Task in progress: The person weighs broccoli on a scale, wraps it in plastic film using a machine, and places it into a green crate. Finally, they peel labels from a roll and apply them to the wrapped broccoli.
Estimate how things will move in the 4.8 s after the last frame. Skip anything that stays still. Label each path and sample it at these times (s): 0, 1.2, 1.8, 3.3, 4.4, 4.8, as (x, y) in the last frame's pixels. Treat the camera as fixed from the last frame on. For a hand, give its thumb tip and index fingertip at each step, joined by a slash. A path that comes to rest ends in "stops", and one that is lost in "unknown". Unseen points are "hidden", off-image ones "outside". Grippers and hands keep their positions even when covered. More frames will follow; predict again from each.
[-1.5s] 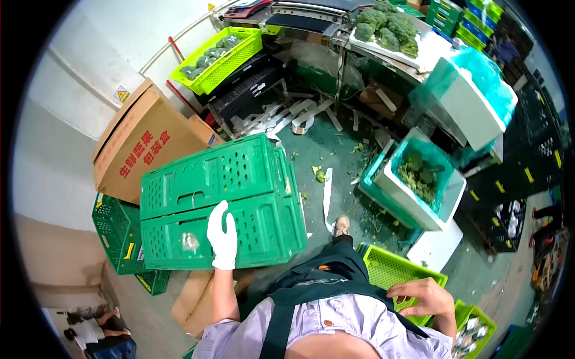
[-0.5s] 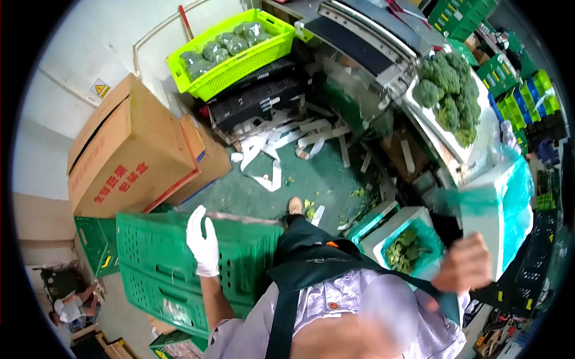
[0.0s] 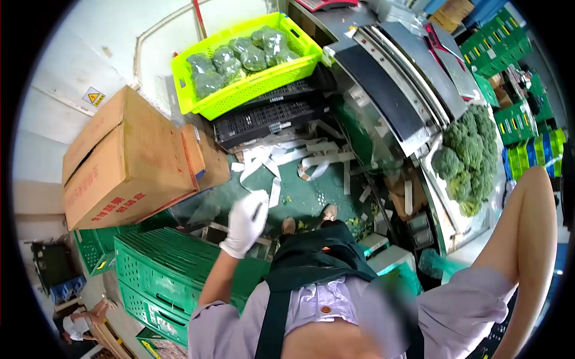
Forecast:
broccoli head: hidden (501, 142) (498, 140) (466, 75) (453, 68) (446, 72)
left hand: (272, 203)/(274, 195) (353, 95)/(356, 93) (403, 77)/(408, 72) (390, 59)/(394, 56) (391, 57)/(395, 54) (401, 62)/(405, 59)
right hand: outside (448, 152)/(448, 157) (491, 130)/(496, 142) (472, 83)/(479, 80) (456, 71)/(462, 73) (452, 72)/(458, 67)

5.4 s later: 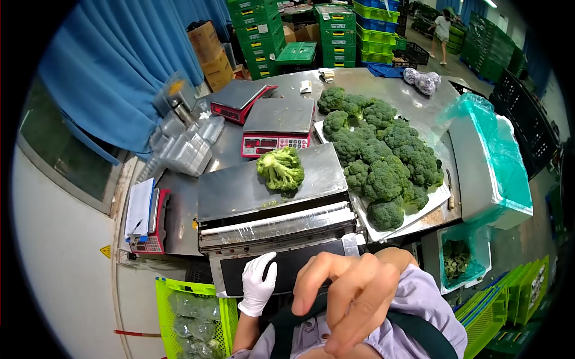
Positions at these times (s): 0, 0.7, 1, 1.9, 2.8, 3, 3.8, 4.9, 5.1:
clear plastic film sheet: hidden hidden hidden hidden hidden hidden (247, 233) (272, 226) (274, 225)
left hand: (274, 264)/(272, 254) (276, 261)/(274, 252) (275, 260)/(274, 251) (282, 266)/(280, 257) (281, 269)/(279, 258) (280, 268)/(277, 259) (278, 269)/(276, 260) (248, 234)/(251, 230) (252, 231)/(254, 225)
right hand: (338, 352)/(336, 344) (360, 344)/(346, 337) (363, 341)/(346, 335) (372, 358)/(353, 354) (322, 323)/(321, 323) (291, 234)/(286, 233) (287, 237)/(283, 232) (316, 217)/(316, 213) (315, 218)/(312, 214)

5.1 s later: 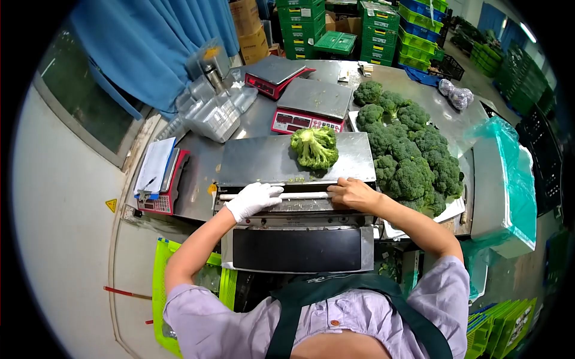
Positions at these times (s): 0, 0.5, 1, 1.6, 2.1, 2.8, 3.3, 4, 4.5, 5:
broccoli head: (314, 148) (314, 148) (314, 148) (309, 161) (306, 267) (305, 270) (318, 272) (304, 302) (310, 286) (279, 280)
clear plastic film sheet: (301, 201) (311, 208) (309, 139) (313, 164) (299, 257) (297, 263) (312, 268) (296, 302) (290, 293) (264, 287)
left hand: (275, 204)/(278, 198) (266, 212)/(265, 213) (278, 121)/(280, 117) (300, 172)/(294, 153) (293, 268)/(303, 273) (250, 264)/(251, 267) (301, 255)/(304, 251) (288, 262)/(298, 254) (267, 279)/(270, 262) (255, 291)/(246, 277)
right hand: (340, 202)/(338, 198) (359, 215)/(354, 212) (326, 130)/(335, 104) (322, 184)/(328, 143) (318, 239)/(309, 264) (354, 241)/(358, 257) (334, 254)/(339, 257) (235, 297)/(246, 288) (281, 273)/(285, 284) (294, 267)/(297, 274)

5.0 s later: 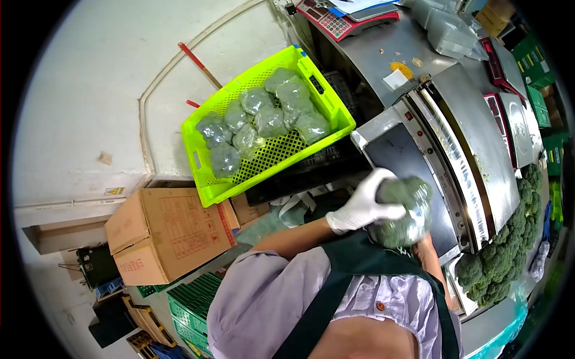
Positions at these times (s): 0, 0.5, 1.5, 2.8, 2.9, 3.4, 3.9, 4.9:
broccoli head: (401, 212) (268, 146) hidden hidden hidden hidden hidden hidden
broccoli head: (494, 261) (494, 261) (494, 261) (530, 199) (533, 174) (523, 146) (527, 147) (535, 155)
clear plastic film sheet: (401, 212) (268, 147) hidden hidden hidden hidden hidden hidden
left hand: (398, 210)/(395, 184) (269, 139)/(260, 134) (316, 125)/(315, 118) (432, 196)/(437, 193) (428, 199)/(433, 195) (424, 196)/(430, 195) (423, 196)/(430, 195) (433, 197)/(437, 193)
right hand: (407, 210)/(398, 215) (388, 218)/(384, 222) (454, 240)/(456, 236) (537, 210)/(540, 210) (539, 184)/(543, 188) (518, 152)/(537, 155) (516, 153)/(533, 139) (544, 159)/(550, 164)

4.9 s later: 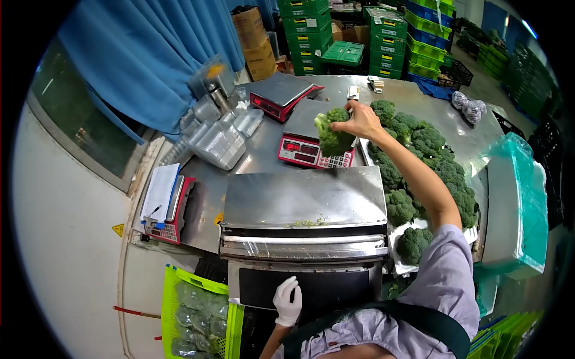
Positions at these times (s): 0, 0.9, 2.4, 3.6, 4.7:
broccoli head: (334, 131) (298, 283) (313, 290) (352, 279) (346, 266)
left hand: (298, 285)/(296, 282) (308, 297)/(287, 263) (315, 302)/(295, 273) (338, 298)/(322, 265) (336, 289)/(317, 257)
right hand: (333, 126)/(348, 111) (321, 282)/(317, 253) (344, 283)/(342, 279) (438, 263)/(452, 247) (454, 246)/(460, 236)

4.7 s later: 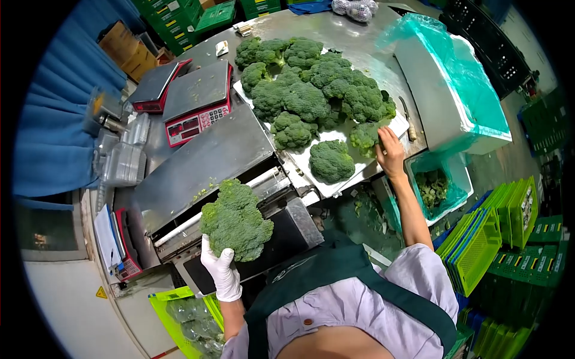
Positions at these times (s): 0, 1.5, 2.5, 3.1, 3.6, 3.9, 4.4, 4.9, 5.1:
broccoli head: (235, 221) (308, 180) (319, 158) stops
broccoli head: (332, 162) (378, 113) (198, 80) (203, 81) (220, 78) (219, 79) (230, 60) (291, 48) (295, 54)
left hand: (231, 249)/(210, 223) (308, 195)/(289, 166) (290, 202)/(282, 177) (211, 251)/(207, 238) (209, 252)/(205, 240) (211, 252)/(207, 240) (164, 165)/(149, 157) (192, 99)/(176, 98) (199, 93)/(184, 89)
right hand: (378, 144)/(379, 130) (371, 133)/(377, 108) (204, 92)/(195, 91) (201, 78)/(200, 59) (207, 83)/(207, 61) (214, 80)/(211, 68) (228, 56)/(224, 42) (295, 46)/(286, 29) (301, 51)/(293, 34)

